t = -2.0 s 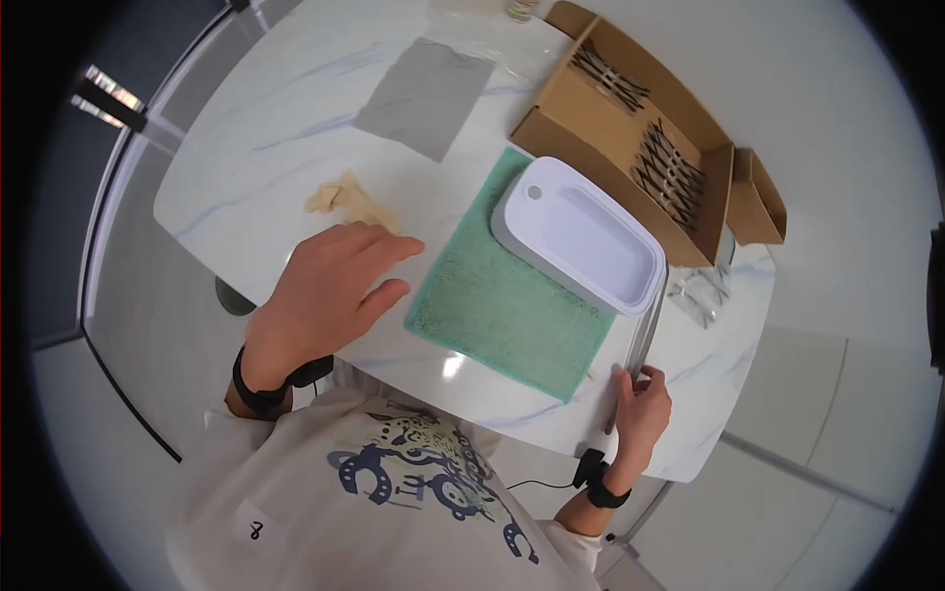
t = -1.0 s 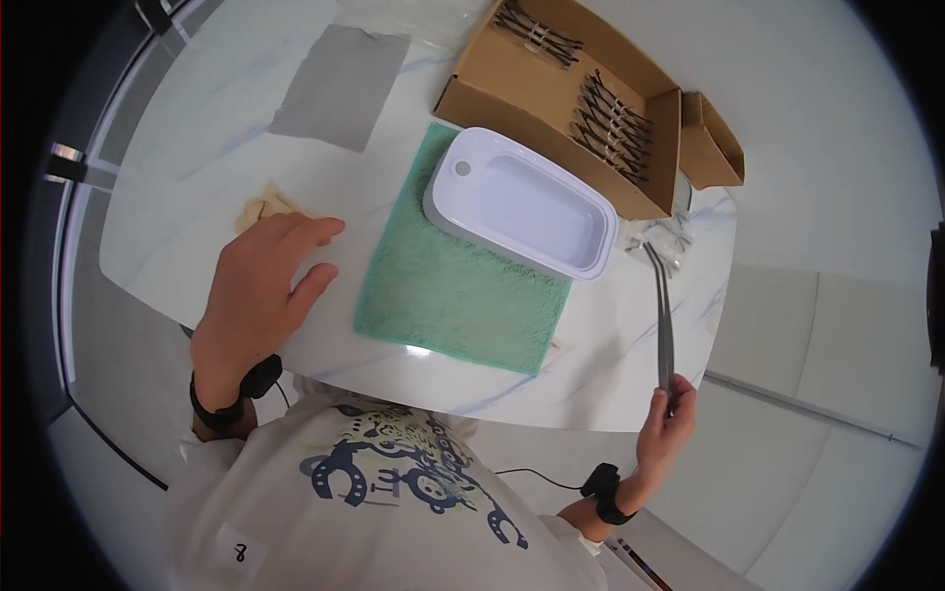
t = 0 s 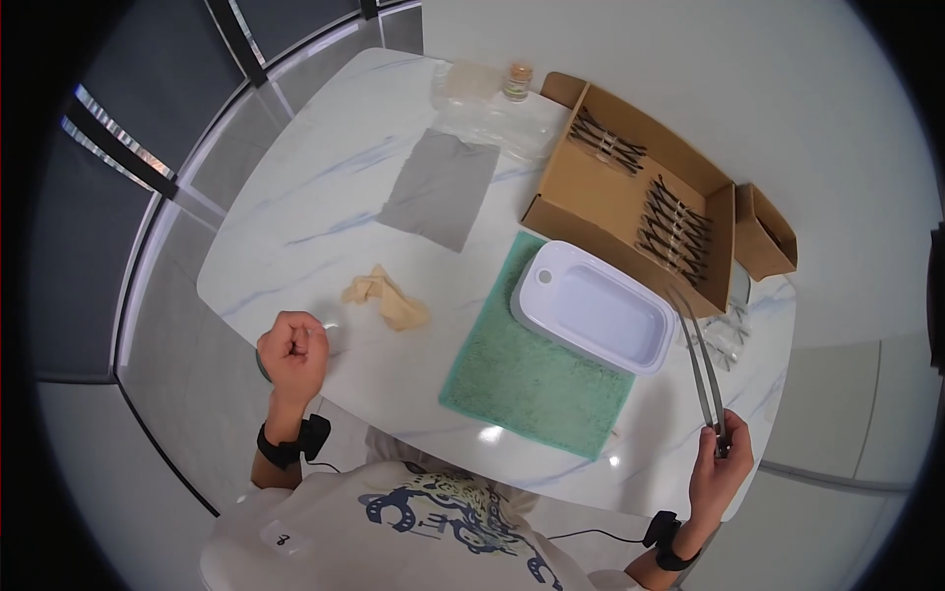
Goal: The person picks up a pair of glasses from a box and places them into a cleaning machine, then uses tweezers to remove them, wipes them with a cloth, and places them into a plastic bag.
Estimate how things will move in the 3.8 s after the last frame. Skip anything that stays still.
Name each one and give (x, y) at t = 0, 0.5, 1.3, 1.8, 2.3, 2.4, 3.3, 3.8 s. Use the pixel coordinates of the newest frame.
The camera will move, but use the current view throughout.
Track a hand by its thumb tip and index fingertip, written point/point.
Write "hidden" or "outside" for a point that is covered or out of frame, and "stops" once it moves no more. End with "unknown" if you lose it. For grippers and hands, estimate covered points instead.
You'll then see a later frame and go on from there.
long metal tweezers: (704, 369) (718, 343) (696, 279) (655, 200) (650, 188) (647, 187) (669, 191) (704, 280)
glasses with black arms: (602, 151) (602, 151) (602, 151) (602, 151) (602, 151) (602, 151) (607, 143) (640, 216)
left hand: (313, 323)/(312, 328) (251, 311)/(248, 318) (271, 318)/(269, 328) (274, 318)/(272, 326) (274, 317)/(272, 324) (274, 317)/(271, 324) (275, 312)/(273, 318) (274, 309)/(272, 316)
right hand: (709, 431)/(720, 416) (727, 415)/(741, 399) (719, 318)/(729, 306) (682, 239)/(691, 225) (677, 221)/(685, 207) (675, 219)/(683, 207) (696, 224)/(707, 214) (727, 343)/(744, 321)

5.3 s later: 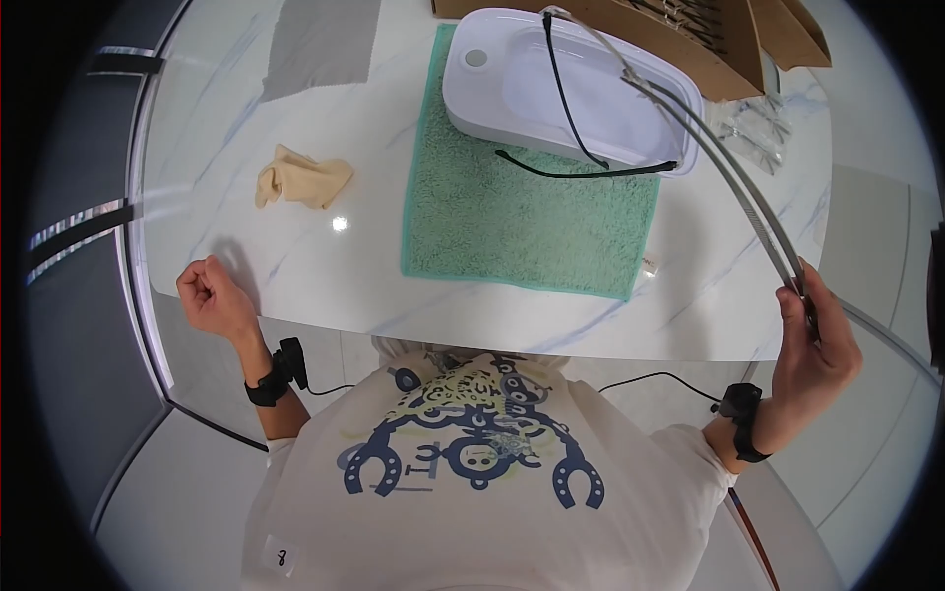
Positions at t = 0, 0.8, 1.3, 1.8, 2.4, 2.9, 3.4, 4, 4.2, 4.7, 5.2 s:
long metal tweezers: (735, 177) (704, 185) (717, 177) (744, 167) (717, 188) (779, 183) (722, 152) (723, 130) (719, 149) (725, 155) (721, 183)
glasses with black arms: (613, 98) (586, 129) (596, 118) (597, 100) (600, 100) (600, 74) (600, 74) (596, 71) (592, 79) stops
right hand: (778, 287)/(799, 262) (763, 280)/(781, 253) (763, 244)/(776, 216) (785, 240)/(793, 214) (760, 258)/(772, 229) (807, 287)/(828, 258) (761, 233)/(781, 199) (762, 210)/(781, 179) (760, 224)/(776, 198) (765, 245)/(787, 213) (751, 261)/(773, 227)

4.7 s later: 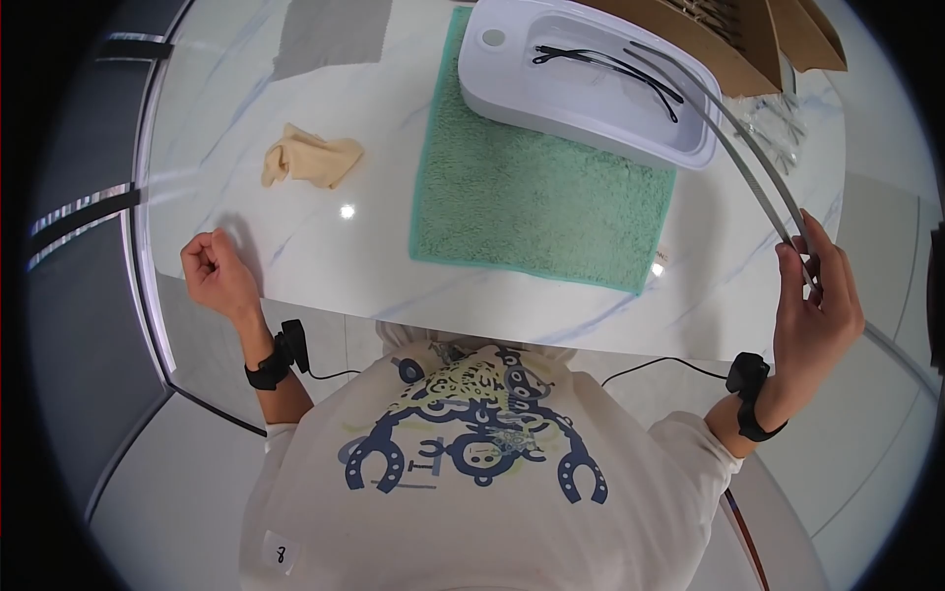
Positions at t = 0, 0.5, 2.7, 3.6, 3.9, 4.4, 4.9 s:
long metal tweezers: (743, 151) (738, 179) (725, 173) (737, 186) (742, 197) (733, 191) (740, 181)
right hand: (780, 243)/(803, 212) (766, 259)/(789, 226) (758, 252)/(778, 225) (763, 266)/(784, 244) (767, 273)/(786, 252) (769, 268)/(788, 244) (787, 257)/(804, 230)

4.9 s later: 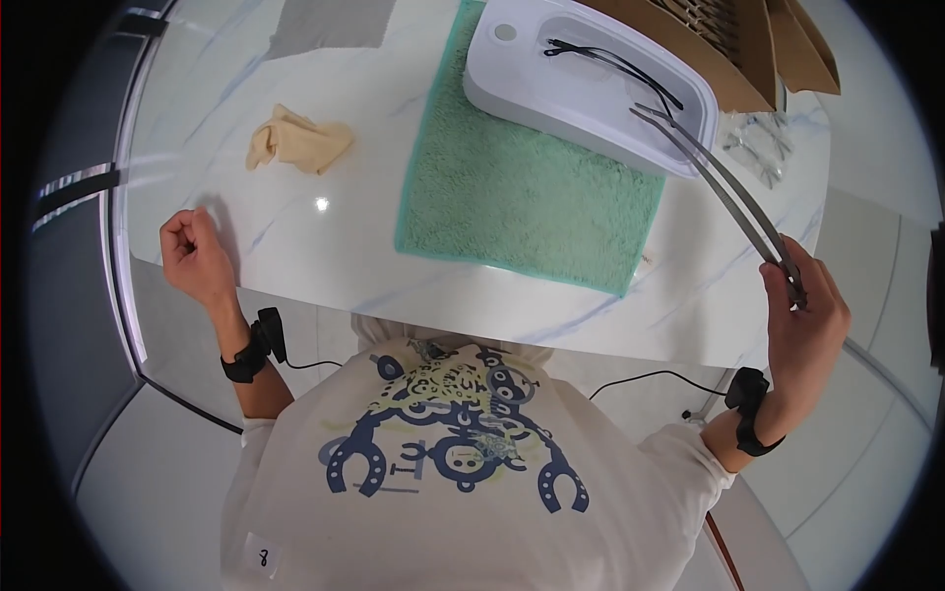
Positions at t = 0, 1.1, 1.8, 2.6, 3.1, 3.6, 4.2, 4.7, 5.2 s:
long metal tweezers: (728, 192) (742, 185) (725, 171) (744, 162) (722, 166) (721, 153) (718, 147) (709, 147) (719, 157)
glasses with black arms: (616, 74) (610, 66) (607, 91) (616, 88) (612, 88) (613, 82) stops
right hand: (768, 265)/(786, 241) (770, 260)/(791, 227) (771, 242)/(786, 216) (790, 244)/(803, 203) (772, 239)/(784, 200) (767, 230)/(783, 193) (763, 224)/(778, 191) (751, 222)/(767, 191) (764, 230)/(780, 198)

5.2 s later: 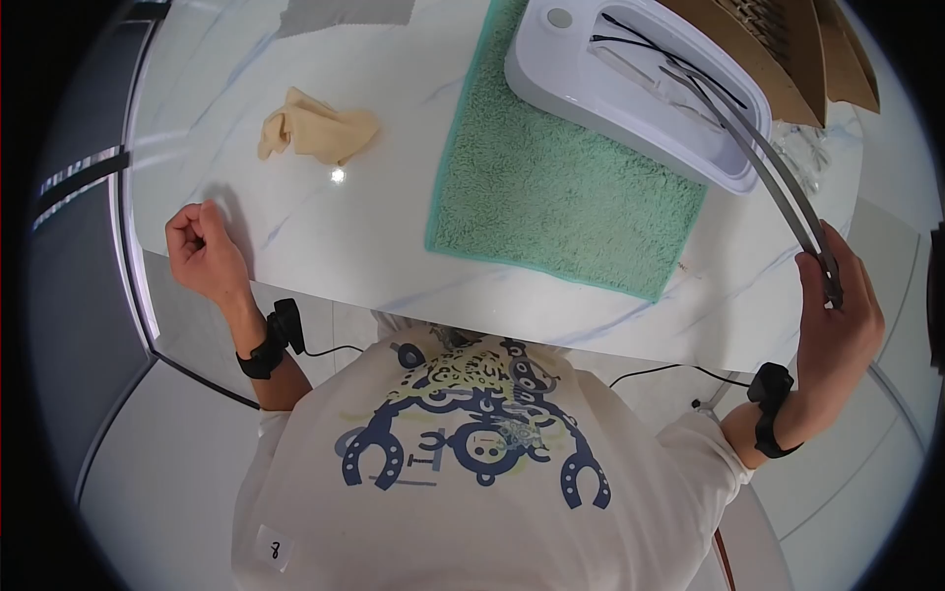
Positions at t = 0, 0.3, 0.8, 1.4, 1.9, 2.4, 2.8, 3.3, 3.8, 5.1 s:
long metal tweezers: (769, 173) (769, 178) (777, 195) (787, 205) (768, 190) (765, 175) (774, 162) (791, 174) (773, 173) (749, 134)
right hand: (805, 256)/(824, 226) (810, 265)/(829, 232) (809, 280)/(833, 245) (812, 298)/(842, 263) (800, 281)/(829, 243) (802, 267)/(829, 231) (811, 260)/(839, 228) (821, 266)/(848, 239) (809, 261)/(833, 235) (802, 223)/(821, 196)

